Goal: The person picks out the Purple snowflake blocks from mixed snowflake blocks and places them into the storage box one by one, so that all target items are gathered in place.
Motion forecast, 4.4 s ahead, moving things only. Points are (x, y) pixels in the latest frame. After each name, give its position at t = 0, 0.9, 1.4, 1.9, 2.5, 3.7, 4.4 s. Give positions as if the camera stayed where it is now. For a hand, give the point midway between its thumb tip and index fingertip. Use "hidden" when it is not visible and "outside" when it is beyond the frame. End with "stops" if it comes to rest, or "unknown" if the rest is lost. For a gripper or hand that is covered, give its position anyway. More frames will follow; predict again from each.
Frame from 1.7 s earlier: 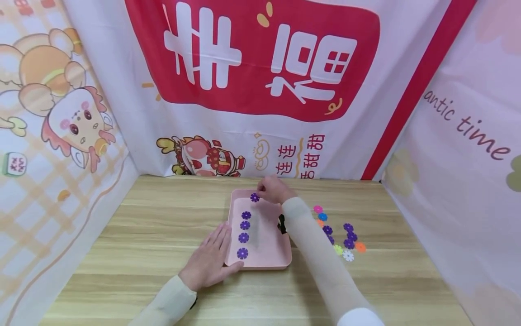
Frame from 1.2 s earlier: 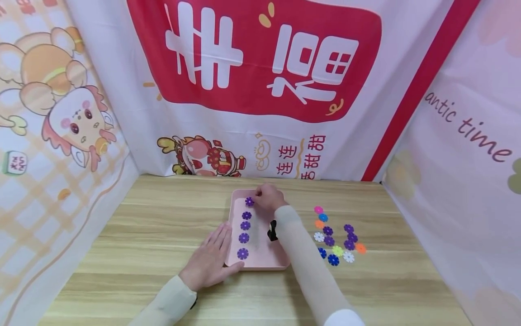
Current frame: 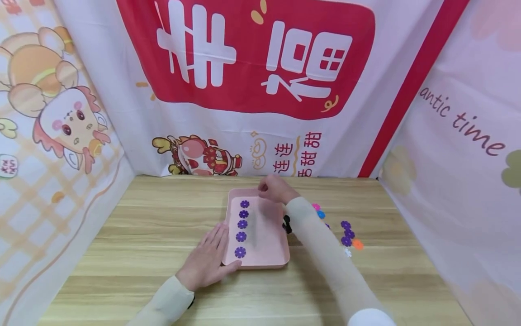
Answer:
purple snowflake block: (345, 225) (345, 225) (345, 225) (346, 224) (344, 223) (335, 221) (300, 215)
right hand: (255, 194) (321, 203) (339, 216) (340, 224) (337, 224) (330, 217) (296, 214)

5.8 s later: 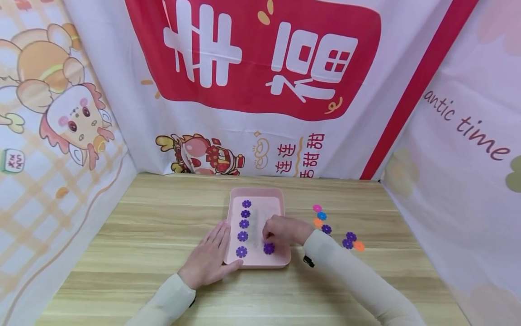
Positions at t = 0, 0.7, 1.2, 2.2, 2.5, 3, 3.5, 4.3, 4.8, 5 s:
purple snowflake block: (351, 236) (351, 236) (351, 236) (351, 236) (351, 235) (351, 234) (349, 233) (335, 221) (308, 216) (295, 216)
right hand: (262, 243) (263, 243) (288, 229) (342, 231) (345, 236) (345, 235) (345, 234) (331, 217) (304, 214) (291, 214)

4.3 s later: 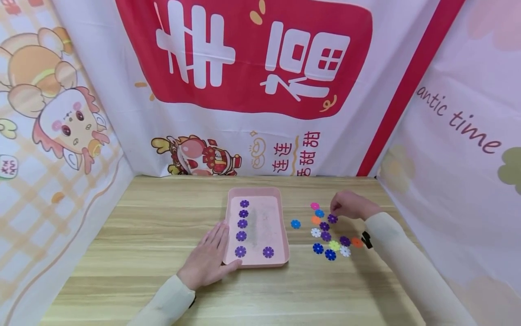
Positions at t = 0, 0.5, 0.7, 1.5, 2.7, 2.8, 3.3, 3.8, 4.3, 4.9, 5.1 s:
purple snowflake block: (332, 218) (305, 214) (292, 215) (266, 232) (267, 237) stops
right hand: (328, 215) (301, 212) (288, 213) (261, 227) (276, 217) (284, 215) (322, 220) (340, 239) stops

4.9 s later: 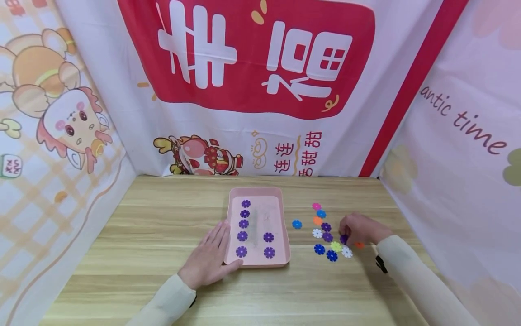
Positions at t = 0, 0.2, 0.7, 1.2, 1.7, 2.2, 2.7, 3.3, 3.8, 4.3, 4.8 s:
purple snowflake block: (344, 238) (344, 238) (343, 232) (327, 219) (298, 215) (271, 214) (266, 218) (267, 222) stops
right hand: (341, 242) (341, 240) (340, 229) (322, 214) (295, 212) (267, 209) (264, 212) (264, 214) (262, 217) (278, 211) (314, 217)

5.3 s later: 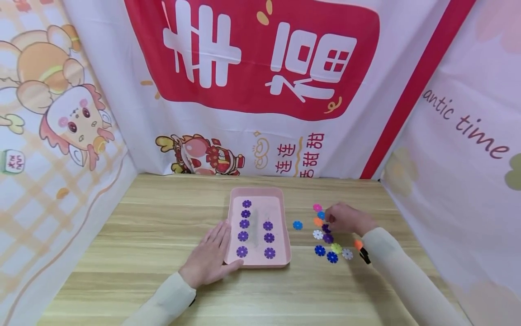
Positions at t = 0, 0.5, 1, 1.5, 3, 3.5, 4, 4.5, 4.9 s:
purple snowflake block: (326, 228) (326, 227) (325, 227) (326, 227) (302, 207) (276, 204) (269, 208) (268, 211) (268, 213)
right hand: (322, 225) (321, 229) (321, 228) (323, 228) (298, 204) (273, 200) (266, 203) (264, 207) (263, 209)

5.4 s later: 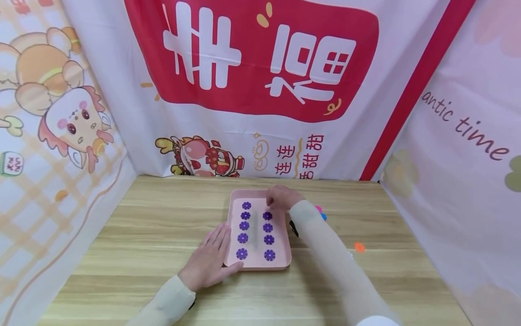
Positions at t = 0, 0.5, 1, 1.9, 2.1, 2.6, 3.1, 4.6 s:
purple snowflake block: (329, 241) (329, 241) (329, 241) (328, 240) (327, 239) (326, 238) (328, 240) (292, 208)
right hand: (266, 207) (298, 215) (321, 236) (322, 243) (322, 244) (321, 241) (324, 240) (290, 204)

